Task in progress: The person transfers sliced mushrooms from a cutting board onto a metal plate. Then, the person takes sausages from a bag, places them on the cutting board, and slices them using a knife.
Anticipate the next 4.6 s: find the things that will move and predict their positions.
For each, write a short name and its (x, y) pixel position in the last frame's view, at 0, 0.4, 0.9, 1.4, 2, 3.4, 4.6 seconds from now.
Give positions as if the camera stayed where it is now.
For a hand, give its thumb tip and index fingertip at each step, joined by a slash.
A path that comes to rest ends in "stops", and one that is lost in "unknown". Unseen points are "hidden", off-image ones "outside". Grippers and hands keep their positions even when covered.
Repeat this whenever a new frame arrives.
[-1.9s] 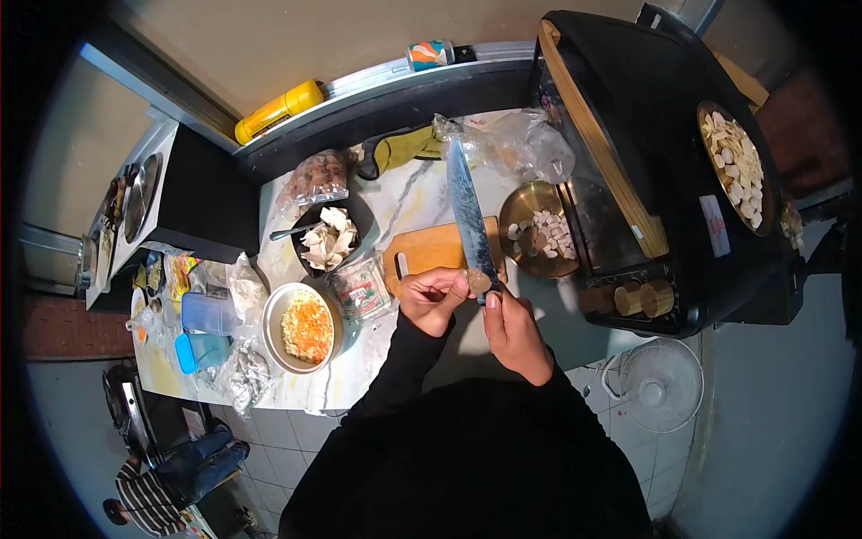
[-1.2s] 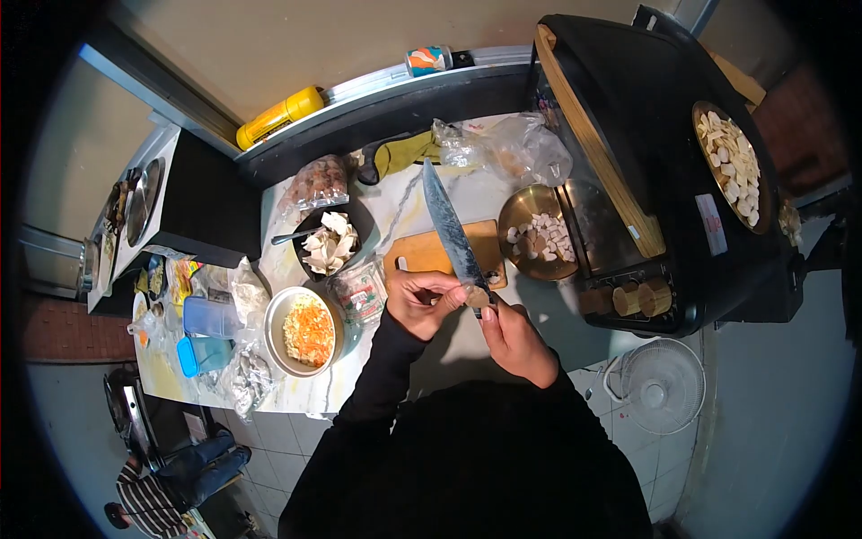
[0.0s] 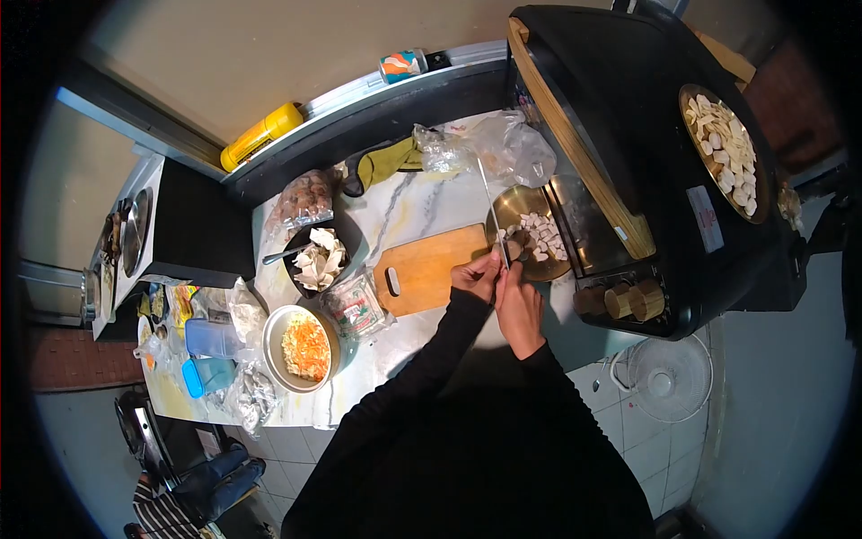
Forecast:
large kitchen knife: (498, 229) (516, 226) (518, 234) (517, 235) (517, 234) (449, 262) (454, 256)
left hand: (495, 251)/(505, 253) (520, 241)/(523, 239) (513, 240)/(511, 238) (495, 254)/(486, 231) (490, 248)/(490, 238) (274, 228)/(269, 220) (289, 224)/(283, 217)
right hand: (502, 273)/(513, 272) (517, 262)/(527, 260) (517, 264)/(526, 264) (519, 270)/(526, 272) (521, 278)/(525, 275) (465, 293)/(472, 297) (467, 290)/(473, 290)

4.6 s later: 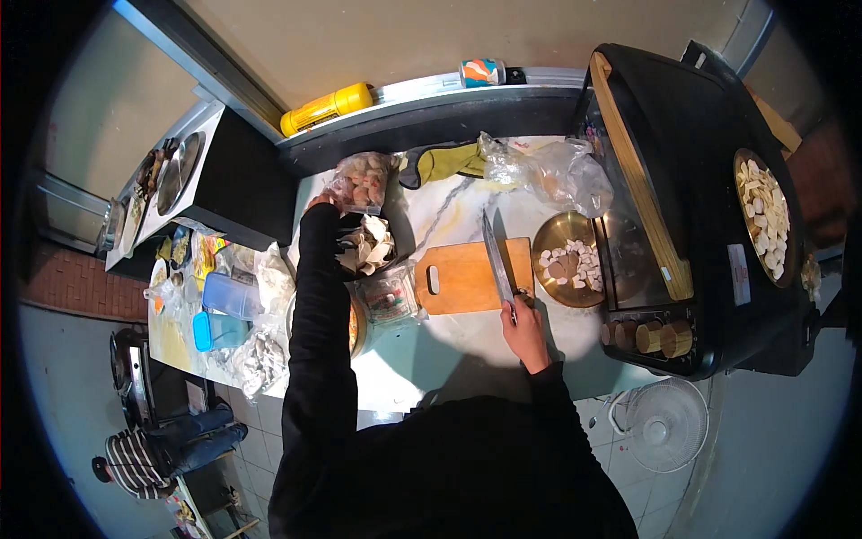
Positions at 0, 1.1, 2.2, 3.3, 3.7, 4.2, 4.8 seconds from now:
large kitchen knife: (498, 267) (494, 268) (487, 266) (481, 270) stops
left hand: (336, 202)/(332, 193) (484, 279)/(477, 263) (473, 277)/(473, 264) stops
right hand: (505, 302)/(510, 304) (501, 313)/(509, 305) (496, 312)/(504, 305) stops

